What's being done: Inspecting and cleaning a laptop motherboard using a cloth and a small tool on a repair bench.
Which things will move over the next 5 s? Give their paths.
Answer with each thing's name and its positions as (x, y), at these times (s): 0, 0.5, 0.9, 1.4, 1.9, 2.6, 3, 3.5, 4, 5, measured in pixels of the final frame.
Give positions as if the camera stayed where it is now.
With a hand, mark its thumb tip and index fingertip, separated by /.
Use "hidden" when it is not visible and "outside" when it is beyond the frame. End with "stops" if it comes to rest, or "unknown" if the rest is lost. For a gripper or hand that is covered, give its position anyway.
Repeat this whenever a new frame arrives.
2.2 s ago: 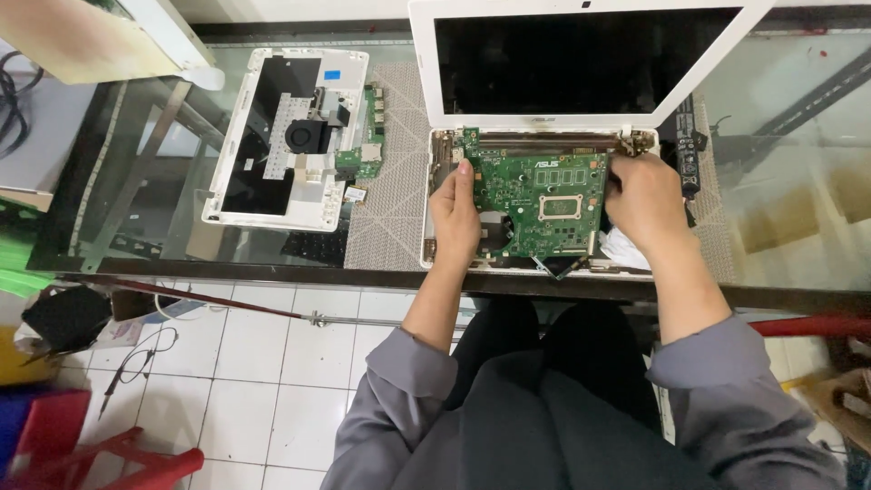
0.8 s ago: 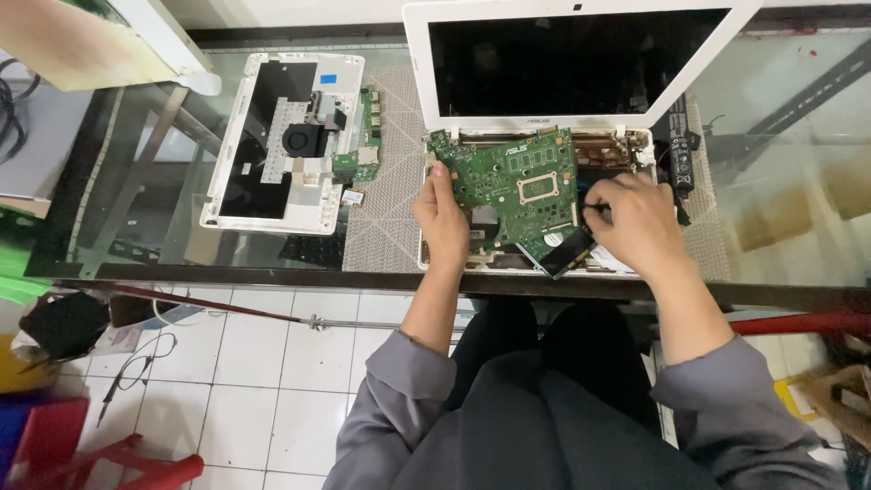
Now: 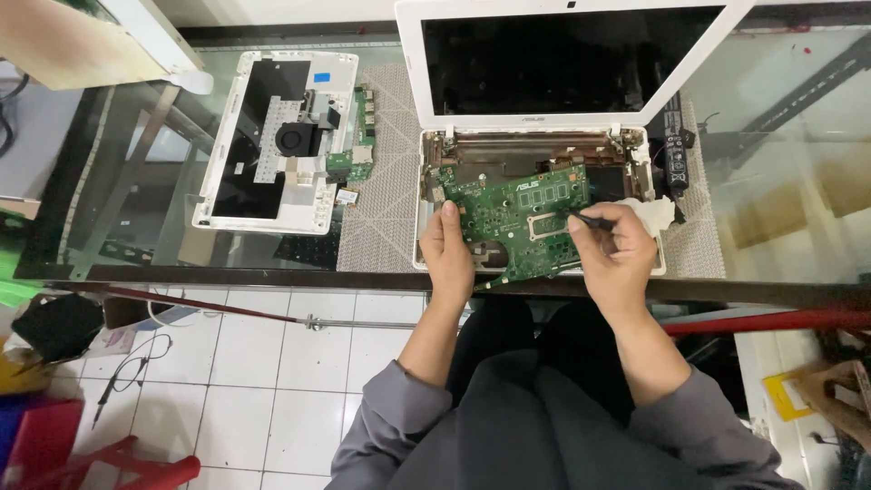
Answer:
small dark cleaning brush: (588, 220) (556, 239) (578, 232) (581, 236) (577, 235) (556, 220) (566, 223) (554, 227) (542, 233) (558, 224)
right hand: (576, 218)/(582, 217) (542, 236)/(540, 234) (577, 223)/(569, 226) (577, 227)/(567, 231) (573, 226)/(566, 230) (542, 208)/(536, 206) (563, 207)/(555, 206) (543, 216)/(537, 215) (533, 219)/(525, 219) (546, 212)/(542, 211)

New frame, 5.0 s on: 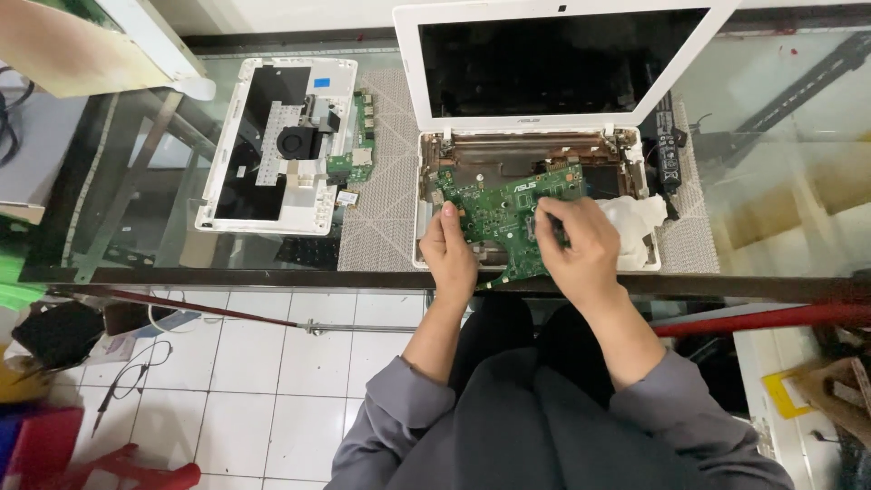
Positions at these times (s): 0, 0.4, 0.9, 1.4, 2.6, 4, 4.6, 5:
small dark cleaning brush: (553, 220) (540, 230) (555, 219) (561, 219) (564, 213) (560, 230) (576, 234) (578, 239)
right hand: (540, 210)/(537, 209) (526, 214)/(519, 214) (547, 209)/(539, 210) (549, 208)/(544, 208) (557, 199)/(551, 196) (544, 217)/(540, 214) (573, 219)/(566, 219) (576, 226)/(569, 226)

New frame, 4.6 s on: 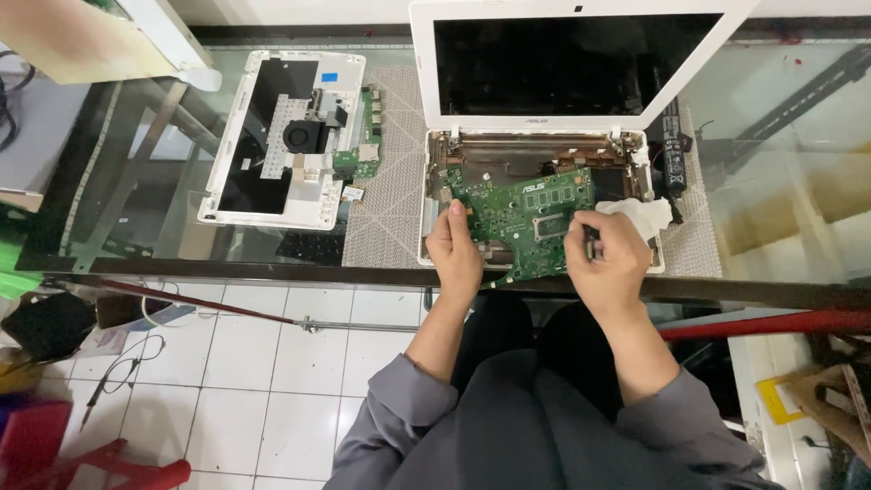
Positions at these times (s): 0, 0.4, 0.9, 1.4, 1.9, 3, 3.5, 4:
small dark cleaning brush: (585, 234) (587, 239) (559, 254) (579, 243) (562, 239) (600, 226) (601, 212) (587, 211)
right hand: (582, 220)/(575, 219) (585, 226)/(578, 226) (545, 242)/(540, 243) (565, 232)/(563, 231) (546, 231)/(545, 227) (591, 213)/(585, 211) (594, 203)/(590, 201) (587, 219)/(594, 202)

